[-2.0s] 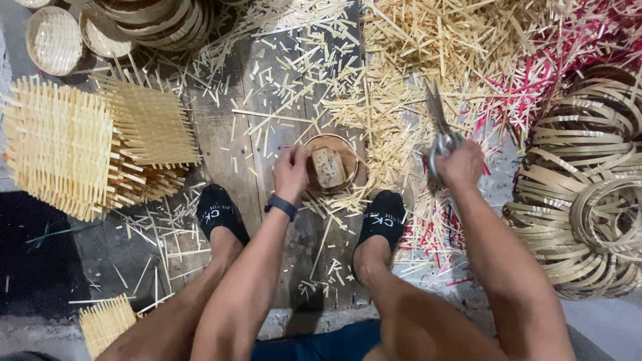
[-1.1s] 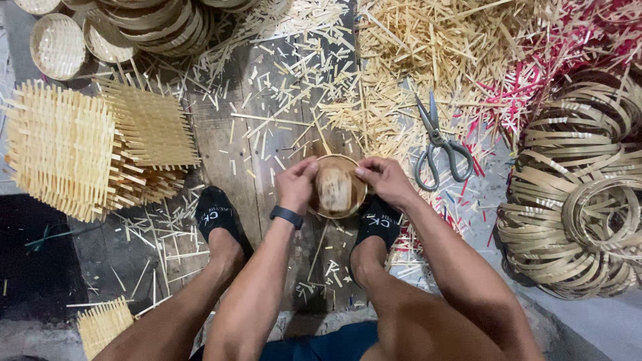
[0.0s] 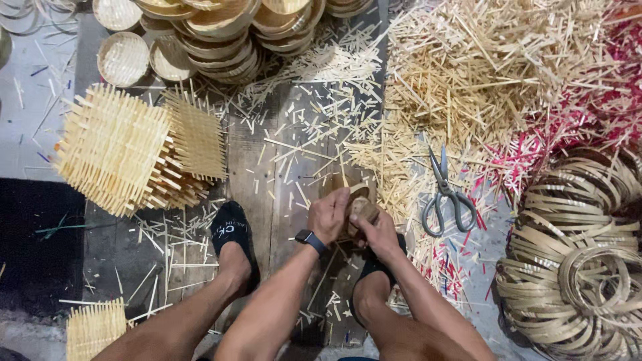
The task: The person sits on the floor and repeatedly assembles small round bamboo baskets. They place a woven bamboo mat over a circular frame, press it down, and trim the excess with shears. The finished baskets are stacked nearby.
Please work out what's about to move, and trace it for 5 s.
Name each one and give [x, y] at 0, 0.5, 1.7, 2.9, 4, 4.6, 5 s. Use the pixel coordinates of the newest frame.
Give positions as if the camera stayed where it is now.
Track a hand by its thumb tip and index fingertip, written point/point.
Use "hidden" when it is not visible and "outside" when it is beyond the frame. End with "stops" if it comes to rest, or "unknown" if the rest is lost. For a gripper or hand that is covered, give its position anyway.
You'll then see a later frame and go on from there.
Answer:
small round bamboo basket: [346, 206] [329, 195] hidden hidden hidden hidden hidden
round wooden mold with block handle: [361, 209] [364, 221] [334, 200] hidden hidden hidden hidden
square woven bamboo mat: [197, 135] [197, 135] [193, 134] [331, 200] stops
thin bamboo ring: hidden hidden hidden hidden [461, 248] [401, 288] [361, 262]
left hand: [347, 190]/[347, 189] [322, 165]/[322, 174] [197, 151]/[167, 134] [304, 210]/[300, 199] [436, 262]/[449, 243] [362, 192]/[365, 242] [313, 182]/[332, 224]
right hand: [353, 216]/[355, 212] [374, 221]/[364, 213] [358, 215]/[354, 216] [359, 201]/[369, 191] [500, 271]/[493, 261] [388, 253]/[379, 238] [339, 229]/[332, 219]

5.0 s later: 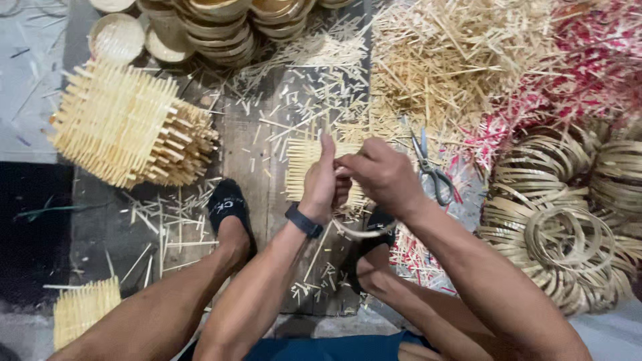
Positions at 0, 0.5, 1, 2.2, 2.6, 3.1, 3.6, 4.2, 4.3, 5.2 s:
large metal shears: [425, 167] [425, 167] [425, 167] [425, 167] [425, 167] [425, 167] [425, 167] [425, 167] [425, 167] [429, 181]
square woven bamboo mat: [316, 174] [316, 174] [316, 174] [316, 174] [316, 174] [334, 172] [335, 168] [334, 169] [334, 173] [338, 150]
thin bamboo ring: [365, 204] [329, 169] [330, 183] [330, 174] [329, 175] [332, 174] [333, 170] [333, 171] [332, 174] [338, 164]
left hand: [319, 137]/[336, 177] [289, 139]/[296, 150] [302, 147]/[297, 161] [306, 167]/[300, 163] [305, 168]/[300, 164] [335, 150]/[334, 144] [334, 140]/[332, 140] [333, 137]/[330, 141] [336, 148]/[333, 145] [347, 182]/[343, 156]
right hand: [347, 172]/[342, 162] [355, 149]/[354, 148] [361, 152]/[357, 168] [354, 169]/[360, 166] [354, 171]/[357, 168] [324, 192]/[323, 209] [321, 190]/[319, 203] [350, 157]/[354, 164] [393, 135]/[398, 139] [420, 191]/[428, 192]

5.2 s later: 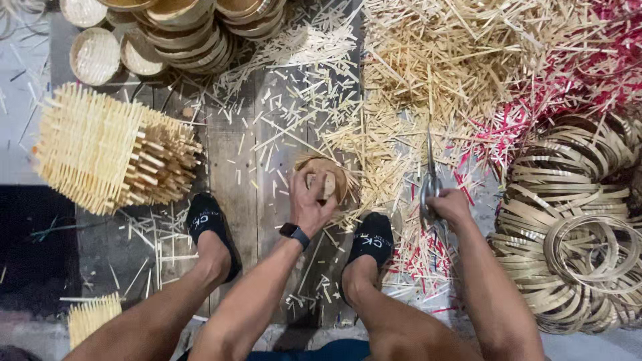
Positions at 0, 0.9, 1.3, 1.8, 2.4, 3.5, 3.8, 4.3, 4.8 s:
large metal shears: [432, 186] [368, 174] [369, 172] [370, 173] [376, 173] [369, 167] stops
square woven bamboo mat: [317, 165] [325, 174] [328, 180] [325, 179] [324, 177] [317, 174] stops
left hand: [332, 197]/[325, 170] [334, 197]/[319, 161] [326, 200]/[332, 166] [325, 195]/[316, 165] [334, 194]/[316, 160] [331, 186]/[306, 164] [330, 191]/[317, 167] stops
right hand: [420, 199]/[430, 199] [378, 191]/[397, 177] [382, 187]/[397, 173] [386, 185]/[396, 173] [386, 184]/[400, 171] [379, 176]/[394, 169] [381, 181]/[395, 169] stops

